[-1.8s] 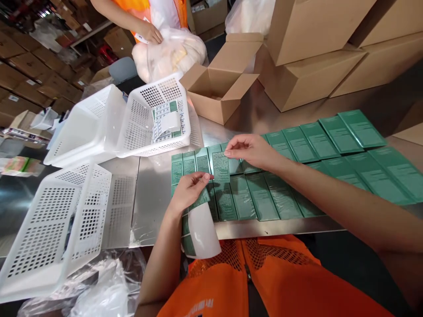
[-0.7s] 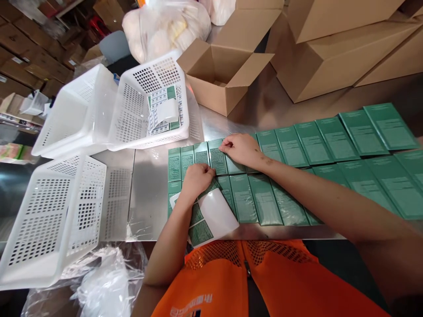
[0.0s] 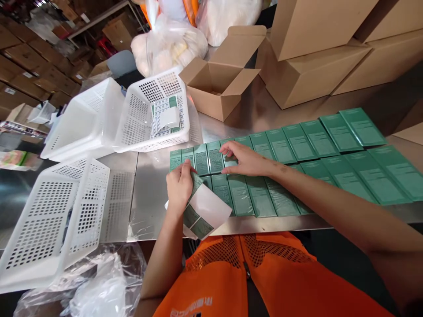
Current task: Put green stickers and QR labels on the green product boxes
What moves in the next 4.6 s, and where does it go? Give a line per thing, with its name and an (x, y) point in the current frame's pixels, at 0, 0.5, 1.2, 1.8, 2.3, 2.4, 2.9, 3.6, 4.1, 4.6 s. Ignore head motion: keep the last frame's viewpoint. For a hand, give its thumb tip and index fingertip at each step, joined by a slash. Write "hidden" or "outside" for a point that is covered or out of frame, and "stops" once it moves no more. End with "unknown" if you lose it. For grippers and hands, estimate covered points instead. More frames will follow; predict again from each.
partly used sheet of green stickers: (204, 210) (210, 205) (205, 267) (215, 267) (217, 266) (214, 265) (227, 201) (222, 194) (232, 217) (203, 201)
green sticker: hidden hidden (250, 196) (243, 197) (242, 197) (244, 198) hidden hidden hidden (235, 184)
green sticker: hidden hidden hidden hidden hidden hidden hidden (240, 198) (249, 190) (263, 208)
green sticker: hidden hidden hidden hidden hidden hidden hidden (219, 200) (228, 188) (226, 191)
green sticker: hidden hidden hidden hidden hidden hidden hidden (201, 197) (207, 185) (169, 165)
left hand: (187, 160)/(195, 176) (204, 169)/(205, 174) (240, 205)/(235, 212) (237, 208)/(229, 217) (238, 208)/(227, 218) (236, 201)/(221, 216) (194, 156)/(197, 177) (209, 202)/(207, 172) (210, 182)/(205, 185) (171, 151)/(168, 167)
right hand: (222, 175)/(219, 156) (219, 184)/(212, 189) (249, 178)/(251, 180) (240, 184)/(243, 188) (238, 185)/(243, 169) (238, 187)/(241, 170) (236, 234)/(235, 188) (241, 201)/(233, 188) (252, 183)/(250, 174) (280, 201)/(276, 206)

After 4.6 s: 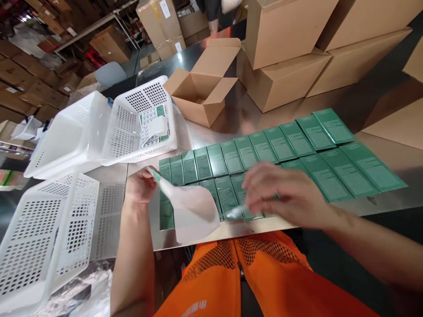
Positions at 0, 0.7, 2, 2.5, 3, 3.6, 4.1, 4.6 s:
partly used sheet of green stickers: (190, 208) (206, 223) (200, 205) (196, 213) (219, 219) (222, 216) (217, 222) (220, 212)
green sticker: (235, 212) (217, 162) stops
green sticker: (212, 196) (213, 199) (208, 184) (234, 214) (234, 160) stops
green sticker: (155, 175) (202, 201) (196, 170) (198, 173) (232, 184) (235, 182) (229, 183) (221, 180)
left hand: (156, 161)/(153, 177) (216, 169)/(210, 179) (186, 159)/(189, 172) (195, 155)/(199, 167) (231, 168)/(228, 177) (231, 169)/(228, 178) (225, 168)/(219, 183) (212, 173)/(212, 179)
right hand: (249, 205)/(246, 209) (215, 152)/(215, 149) (217, 180)/(218, 175) (247, 199)/(249, 204) (232, 149)/(236, 149) (231, 151)/(235, 151) (230, 155)/(233, 140) (241, 168)/(240, 161)

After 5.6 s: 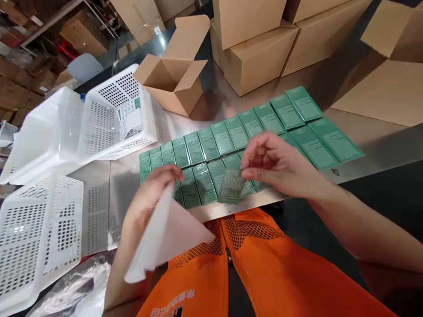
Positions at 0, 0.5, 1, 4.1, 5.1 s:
partly used sheet of green stickers: (167, 233) (207, 255) (209, 253) hidden hidden
group of green product boxes: (221, 158) (221, 158) (221, 158) (215, 160) (193, 174)
green sticker: (231, 186) (222, 184) (222, 184) (181, 198) (181, 198)
left hand: (178, 175)/(176, 178) (221, 194)/(214, 207) (223, 195)/(217, 208) (126, 178)/(139, 168) (100, 189)/(112, 180)
right hand: (243, 175)/(250, 156) (222, 171)/(222, 159) (223, 172)/(221, 160) (351, 104)/(338, 97) (261, 132)/(260, 117)

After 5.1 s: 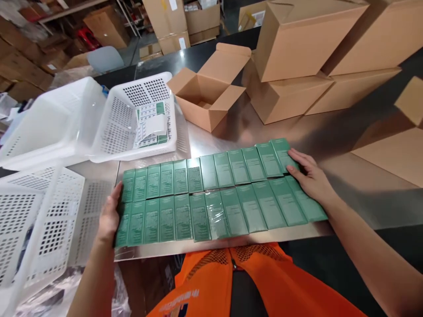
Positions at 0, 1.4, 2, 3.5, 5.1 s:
left hand: (110, 193)/(121, 184) (241, 242)/(230, 195) (241, 234)/(233, 188) unknown
right hand: (288, 166)/(287, 151) (272, 180)/(268, 159) (272, 181)/(268, 160) (327, 201)/(326, 184) unknown

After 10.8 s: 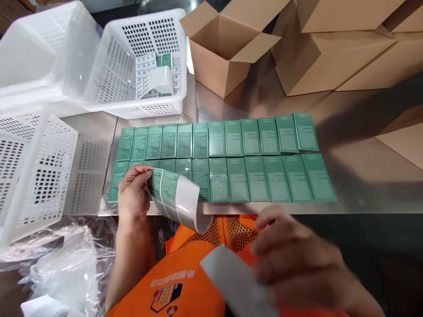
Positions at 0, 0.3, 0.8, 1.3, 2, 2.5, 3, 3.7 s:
large sheet of green stickers: (175, 198) (191, 247) (200, 247) (200, 244) (194, 206) (202, 194) (197, 181) (207, 190)
green sticker: (235, 282) (230, 185) (220, 184) (220, 182) (220, 185) (220, 185) (220, 185) hidden
green sticker: (169, 188) hidden hidden hidden hidden (204, 187) (192, 214) (216, 140)
left hand: (152, 174)/(151, 173) (203, 192)/(202, 198) (216, 195)/(211, 208) (214, 194)/(211, 207) (173, 163)/(174, 177) (193, 180)/(187, 175) (180, 154)/(177, 159) (212, 147)/(212, 157)
right hand: (265, 269)/(252, 275) (232, 171)/(237, 170) (220, 172)/(224, 173) (220, 172)/(224, 175) (218, 228)/(218, 184) (211, 185)/(212, 171) (212, 224)/(207, 231) (218, 125)/(220, 126)

